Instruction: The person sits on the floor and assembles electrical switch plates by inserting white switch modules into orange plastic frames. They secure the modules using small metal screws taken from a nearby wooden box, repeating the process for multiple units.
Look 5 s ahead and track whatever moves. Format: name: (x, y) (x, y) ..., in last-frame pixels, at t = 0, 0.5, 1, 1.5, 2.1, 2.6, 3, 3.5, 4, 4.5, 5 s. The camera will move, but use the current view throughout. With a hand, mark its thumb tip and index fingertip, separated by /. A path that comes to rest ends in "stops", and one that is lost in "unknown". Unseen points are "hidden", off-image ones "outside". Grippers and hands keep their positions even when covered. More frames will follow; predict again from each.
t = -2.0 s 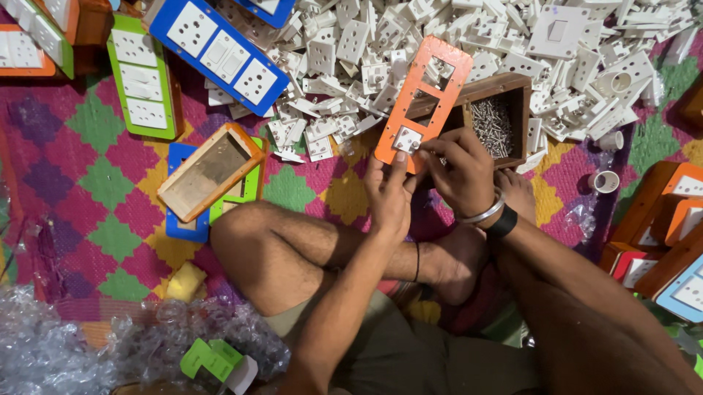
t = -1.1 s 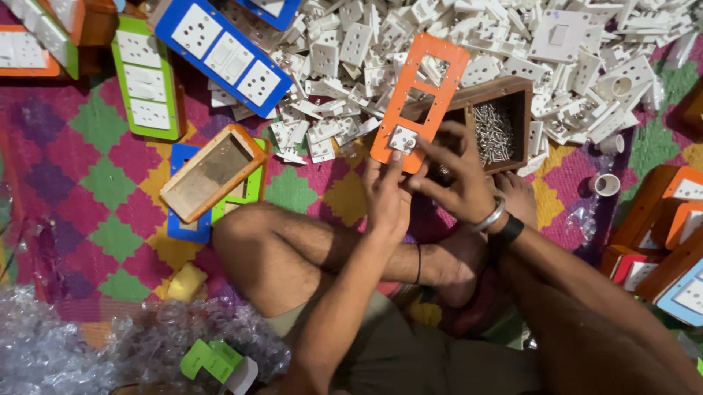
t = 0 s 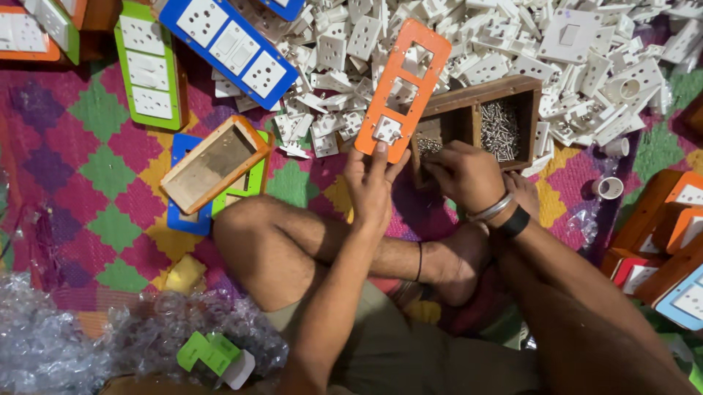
orange switch plate with white socket: (403, 90) (461, 112) (469, 120) (468, 120) (469, 121) (474, 127) (465, 129) (463, 117) (429, 101) (448, 111) (478, 129)
left hand: (381, 145)/(380, 132) (424, 164)/(420, 139) (434, 168)/(432, 143) (432, 172)/(431, 143) (433, 172)/(431, 148) (435, 173)/(435, 149) (429, 167)/(431, 147) (411, 157)/(416, 134) (393, 148)/(396, 133) (411, 154)/(413, 135) (435, 175)/(437, 147)
right hand: (431, 167)/(432, 162) (449, 153)/(448, 147) (451, 156)/(449, 148) (445, 158)/(455, 152) (461, 145)/(460, 143) (472, 145)/(469, 140) (462, 159)/(457, 145) (471, 162)/(465, 152) (436, 172)/(433, 167) (469, 160)/(468, 155) (457, 165)/(462, 156)

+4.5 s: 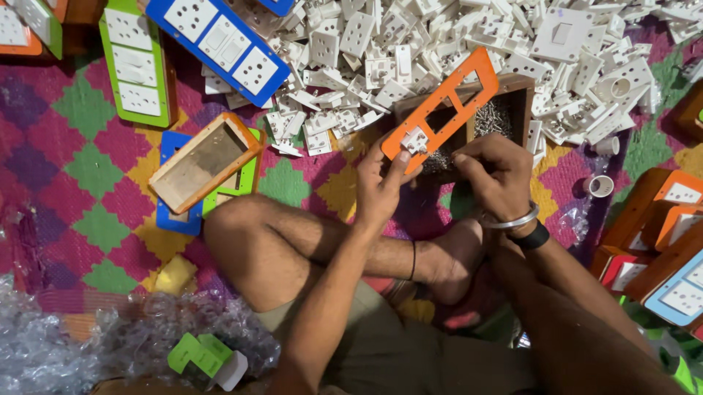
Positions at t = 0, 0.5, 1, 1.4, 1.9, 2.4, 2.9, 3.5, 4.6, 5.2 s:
orange switch plate with white socket: (442, 110) (471, 128) (471, 130) (468, 130) (469, 128) (473, 132) (473, 143) (408, 135) (382, 111) (404, 118)
left hand: (404, 152)/(406, 134) (428, 174)/(430, 146) (431, 175)/(434, 147) (431, 175)/(431, 147) (429, 178)/(436, 147) (436, 179)/(437, 150) (436, 178)/(439, 154) (400, 167)/(368, 122) (398, 145)/(355, 115) (407, 154)/(364, 114)
right hand: (462, 159)/(461, 154) (450, 164)/(456, 155) (451, 163)/(454, 154) (449, 160)/(454, 153) (449, 153)/(459, 151) (460, 149)/(477, 142) (479, 148)/(474, 150) (475, 127)/(462, 137) (453, 59)/(442, 54) (540, 66)/(557, 29)

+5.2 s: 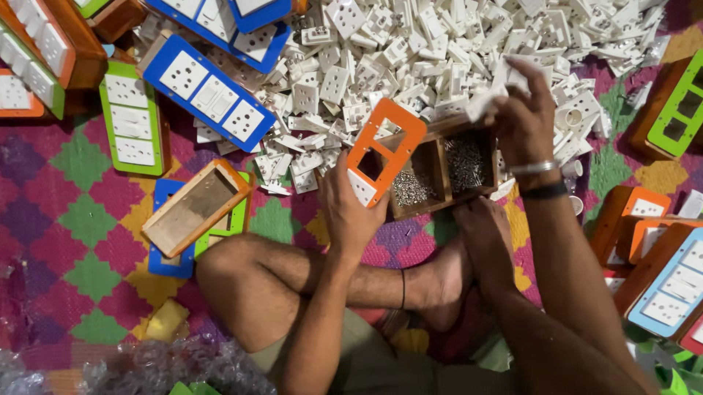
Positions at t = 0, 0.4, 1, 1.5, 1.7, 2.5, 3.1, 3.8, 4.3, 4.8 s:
orange switch plate with white socket: (381, 153) (408, 159) (420, 166) (410, 164) (404, 163) (379, 150) (419, 173) (423, 177) (412, 172) (412, 171)
white switch module: (483, 104) (413, 174) (399, 187) (390, 177) (385, 178) (363, 168) (404, 188) (405, 191) (397, 184) (396, 185)
white switch module: hidden hidden hidden hidden hidden (435, 75) (444, 184) (417, 181) (408, 176) (407, 176)
left hand: (387, 185)/(344, 151) (381, 205)/(364, 154) (407, 200)/(378, 160) (381, 202)/(369, 158) (382, 197)/(362, 157) (377, 184)/(335, 148) (403, 205)/(381, 159) (402, 211)/(385, 164) (401, 201)/(372, 160) (401, 202)/(372, 161)
right hand: (497, 100)/(508, 68) (420, 186)/(428, 177) (408, 193)/(414, 183) (395, 193)/(401, 177) (396, 190)/(400, 177) (436, 68)/(442, 66) (462, 175)/(445, 163) (432, 188)/(431, 176) (466, 172)/(466, 166) (469, 169)/(474, 165)

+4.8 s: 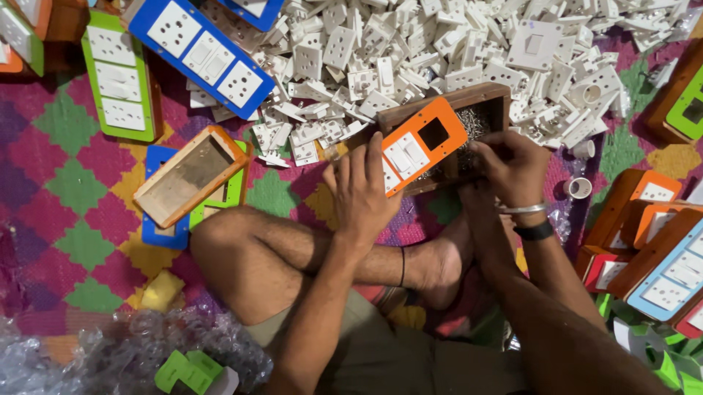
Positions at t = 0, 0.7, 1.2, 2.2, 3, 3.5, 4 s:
white switch module: (400, 160) (413, 166) (409, 163) (416, 170) (399, 160) (405, 162) (398, 158)
white switch module: (412, 151) (423, 156) (420, 153) (427, 157) (411, 149) (415, 152) (409, 149)
left hand: (404, 178)/(376, 134) (411, 182)/(392, 139) (409, 178)/(386, 140) (421, 189)/(414, 142) (409, 180)/(375, 132) (413, 186)/(385, 137) (407, 179)/(378, 136)
right hand: (476, 146)/(481, 142) (445, 171)/(440, 166) (442, 170)/(438, 166) (441, 168)/(442, 164) (469, 153)/(470, 143) (485, 155)/(483, 149) (491, 153)/(470, 142)

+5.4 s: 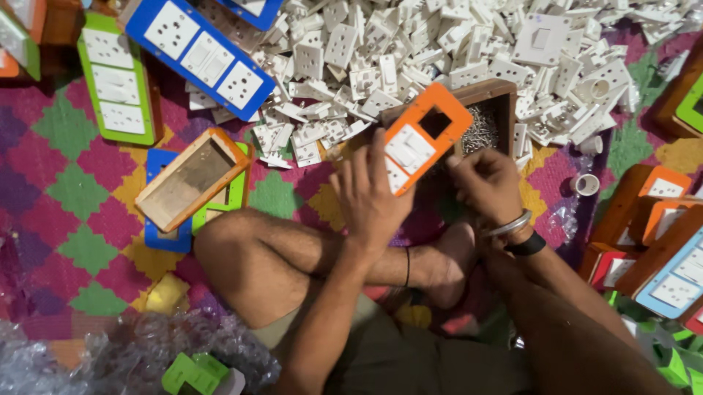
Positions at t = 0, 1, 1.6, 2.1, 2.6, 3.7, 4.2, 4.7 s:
orange switch plate with white socket: (421, 137) (443, 160) (443, 159) (429, 181) (419, 199) (423, 197) (432, 173) (390, 141)
white switch module: (403, 154) (430, 173) (430, 173) (418, 188) (412, 211) (417, 209) (420, 184) (378, 158)
white switch module: (415, 144) (441, 165) (441, 164) (432, 180) (422, 199) (428, 198) (431, 175) (387, 145)
left hand: (410, 175)/(377, 132) (418, 193)/(415, 145) (428, 192)/(410, 147) (429, 190)/(410, 163) (416, 191)/(410, 183) (418, 192)/(416, 183) (429, 213)/(404, 158) (400, 179)/(356, 130)
right hand: (452, 163)/(461, 171) (458, 161)/(453, 154) (456, 154)/(468, 145) (475, 155)/(469, 156) (455, 167)/(450, 166) (459, 165)/(455, 164) (475, 153)/(469, 152) (466, 146)/(467, 134)

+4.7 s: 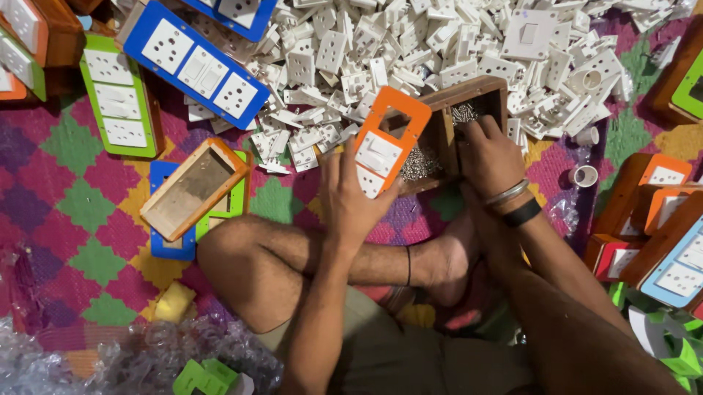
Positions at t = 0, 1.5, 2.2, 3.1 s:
orange switch plate with white socket: (386, 143) (445, 167) (424, 179) (422, 146)
left hand: (398, 181)/(352, 133) (415, 207)/(416, 158) (408, 176)/(402, 160) (418, 149)/(416, 141)
right hand: (463, 145)/(463, 132) (432, 182)/(434, 168) (458, 151)/(462, 161) (436, 95)/(437, 97)

